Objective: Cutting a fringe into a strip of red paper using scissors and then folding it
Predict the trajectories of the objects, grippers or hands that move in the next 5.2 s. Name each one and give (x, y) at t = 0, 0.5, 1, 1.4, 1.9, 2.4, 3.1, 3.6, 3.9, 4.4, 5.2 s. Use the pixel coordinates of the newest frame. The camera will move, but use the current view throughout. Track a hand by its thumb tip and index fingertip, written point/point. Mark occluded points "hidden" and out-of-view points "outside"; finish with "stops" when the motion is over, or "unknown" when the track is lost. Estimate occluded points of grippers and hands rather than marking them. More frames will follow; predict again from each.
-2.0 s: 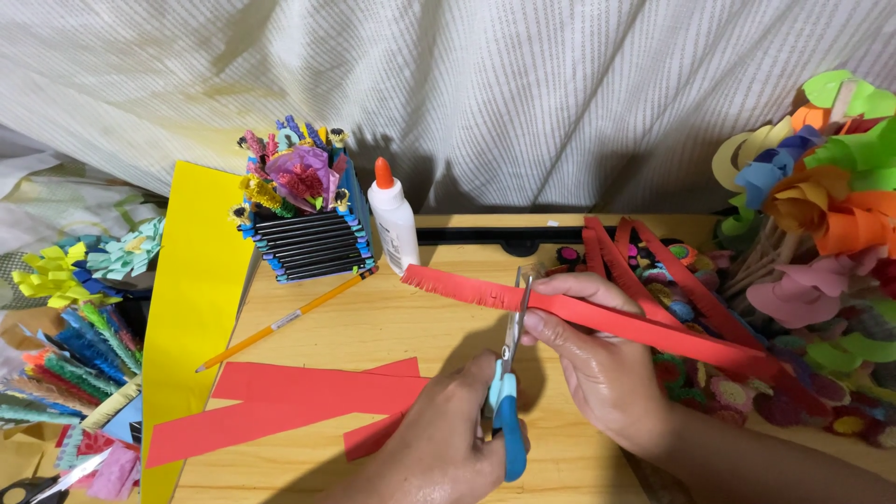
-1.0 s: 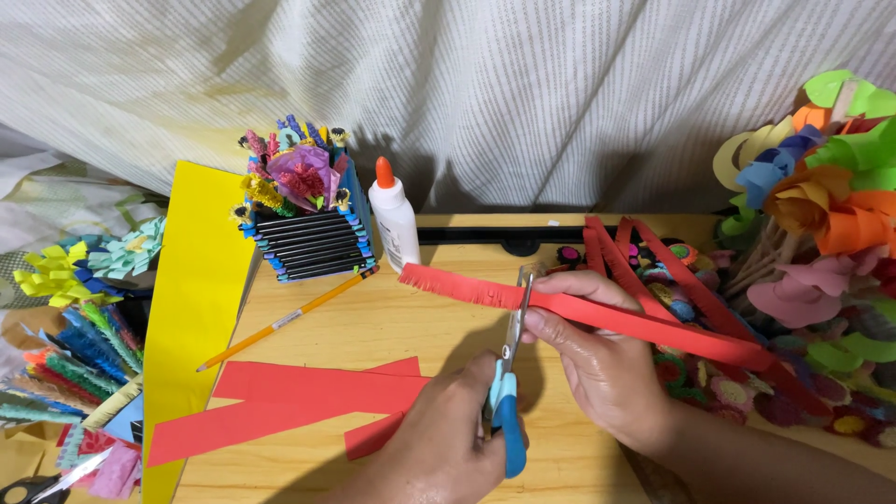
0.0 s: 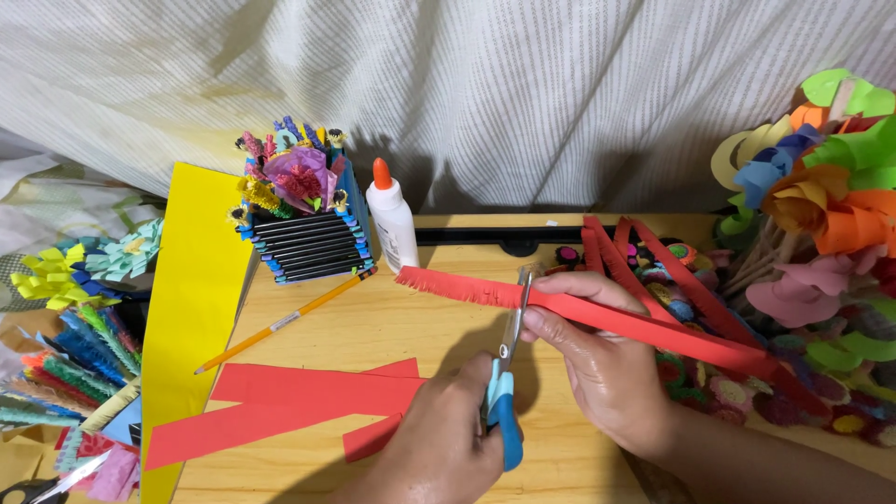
fringed red paper strip: (584, 312) (582, 310) (578, 311) (576, 311) (571, 309) (569, 306) (568, 308) (566, 307) stops
left hand: (488, 423)/(495, 405) (497, 425)/(499, 405) (508, 429)/(518, 393) (506, 425)/(512, 395) (506, 426)/(512, 402) (504, 425)/(503, 412) (514, 427)/(510, 404) (501, 427)/(509, 396) (503, 425)/(500, 406) (503, 427)/(508, 399) (507, 425)/(512, 400)

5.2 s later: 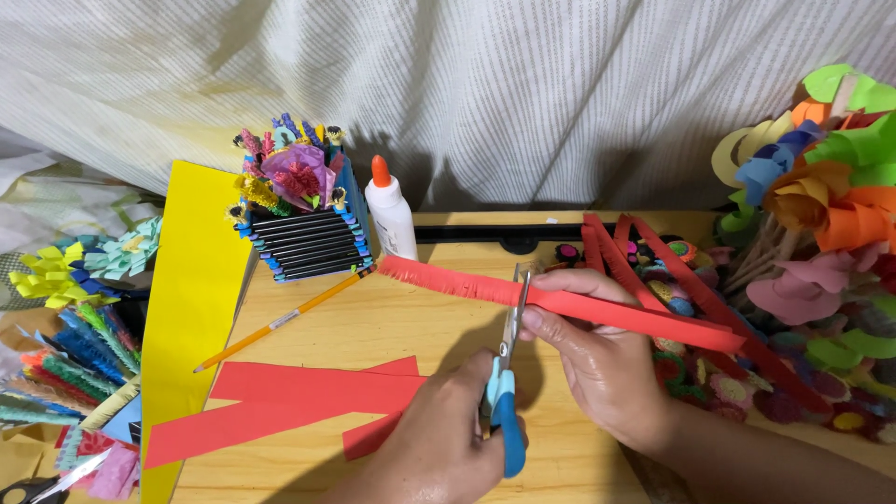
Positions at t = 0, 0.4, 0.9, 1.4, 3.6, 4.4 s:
blue-handled scissors: (503, 354) (500, 351) (490, 404) (489, 414) (496, 418) (496, 418)
fringed red paper strip: (561, 302) (567, 292) (571, 280) (554, 290) (549, 302) (559, 335)
left hand: (507, 424)/(511, 399) (504, 421)/(512, 413) (441, 434)/(455, 384) (437, 416)/(449, 389) outside (472, 340)/(473, 342)
right hand: (529, 319)/(540, 287) (539, 304)/(538, 278) (549, 282)/(551, 265) (535, 297)/(534, 278) (529, 313)/(527, 293) (502, 353)/(505, 321)

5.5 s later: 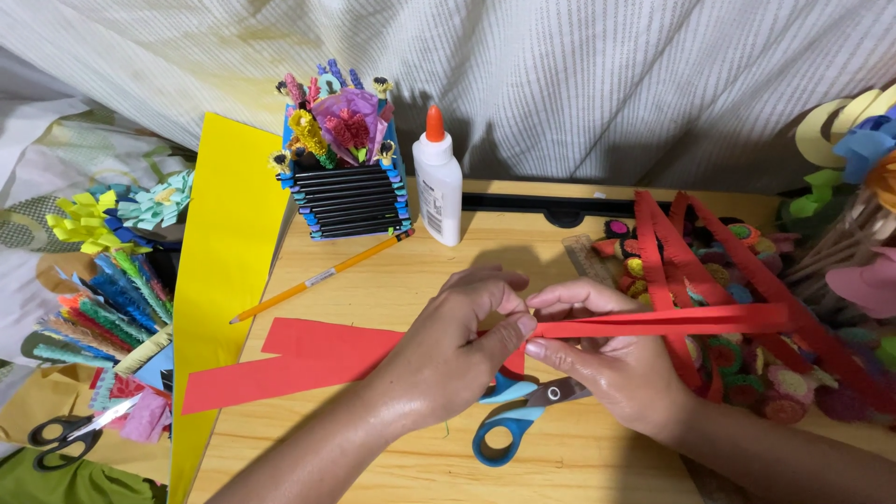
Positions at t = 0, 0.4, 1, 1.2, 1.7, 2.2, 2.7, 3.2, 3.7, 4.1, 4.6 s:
fringed red paper strip: (616, 325) (614, 328) (617, 327) (612, 316) (612, 316) (616, 314) (627, 319) (627, 317) (620, 309) (620, 308) (647, 305)
right hand: (530, 347)/(534, 304) (529, 354)/(524, 297) (532, 348)/(528, 298) (536, 354)/(529, 296) (541, 337)/(533, 297) (533, 355)/(529, 294) (540, 336)/(536, 293) (543, 333)/(533, 293) (533, 352)/(527, 292) (541, 341)/(528, 296) (556, 315)/(546, 298)

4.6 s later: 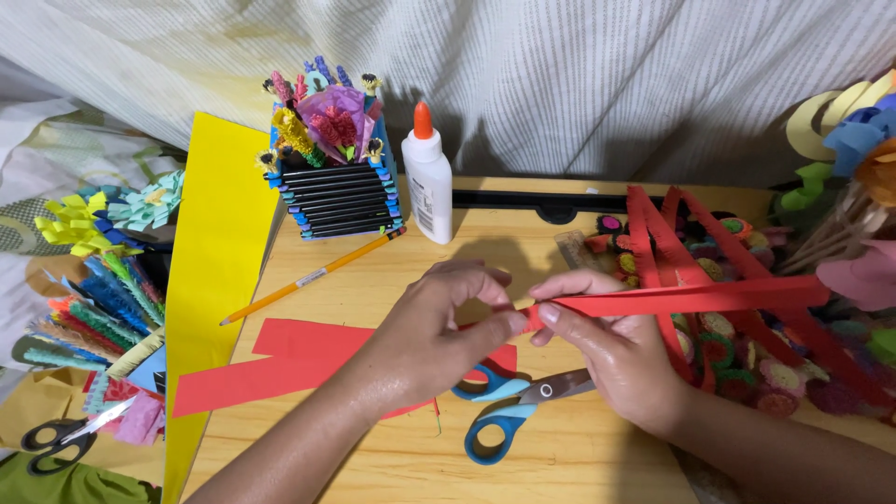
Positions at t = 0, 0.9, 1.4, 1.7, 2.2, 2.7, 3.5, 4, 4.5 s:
blue-handled scissors: (535, 393) (535, 393) (535, 393) (535, 393) (535, 393) (532, 393) (522, 405) (550, 321) (558, 317)
fringed red paper strip: (638, 301) (646, 314) (618, 315) (579, 304) (592, 272) (594, 270) (623, 241) (658, 212) (660, 230)
left hand: (522, 323)/(510, 324) (518, 324)/(514, 339) (492, 313)/(487, 322) (463, 297)/(455, 302) (495, 405)/(493, 399) (490, 418)/(492, 395) (468, 435)/(478, 421) (526, 393)/(540, 346) (561, 388)/(552, 334)
right hand: (548, 312)/(538, 295) (515, 351)/(511, 301) (535, 334)/(525, 296) (546, 308)/(537, 291) (577, 273)/(575, 257) (581, 269)/(577, 254) (598, 238)/(597, 222) (634, 210)/(635, 192) (629, 225)/(633, 205)

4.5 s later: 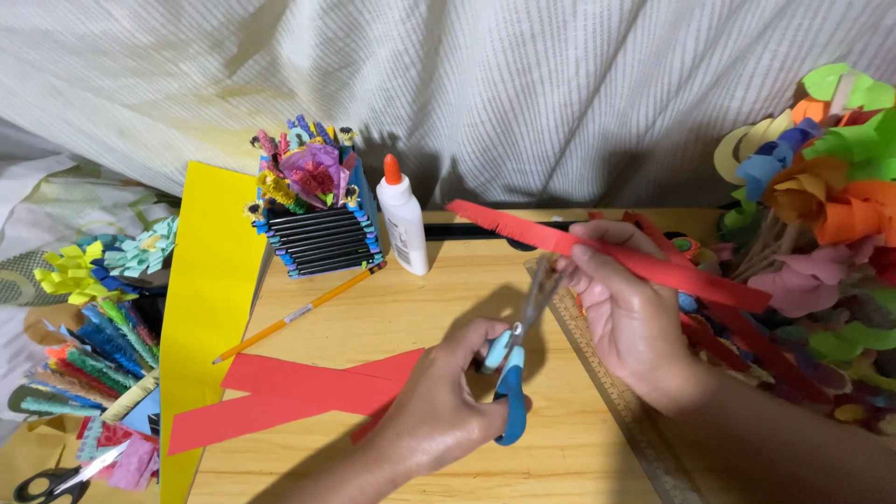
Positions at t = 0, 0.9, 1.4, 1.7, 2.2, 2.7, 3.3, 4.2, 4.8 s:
fringed red paper strip: (603, 255) (567, 293) (565, 298) (566, 298) (566, 297) (567, 294) (566, 295) (567, 296) (577, 297)
left hand: (528, 402)/(518, 353) (527, 398)/(532, 325) (528, 399)/(535, 324) (523, 399)/(530, 329) (517, 401)/(530, 339) (507, 404)/(524, 373) (501, 410)/(513, 388) (517, 405)/(519, 385) (502, 405)/(509, 388)
right hand: (578, 252)/(579, 234) (545, 304)/(553, 283) stops

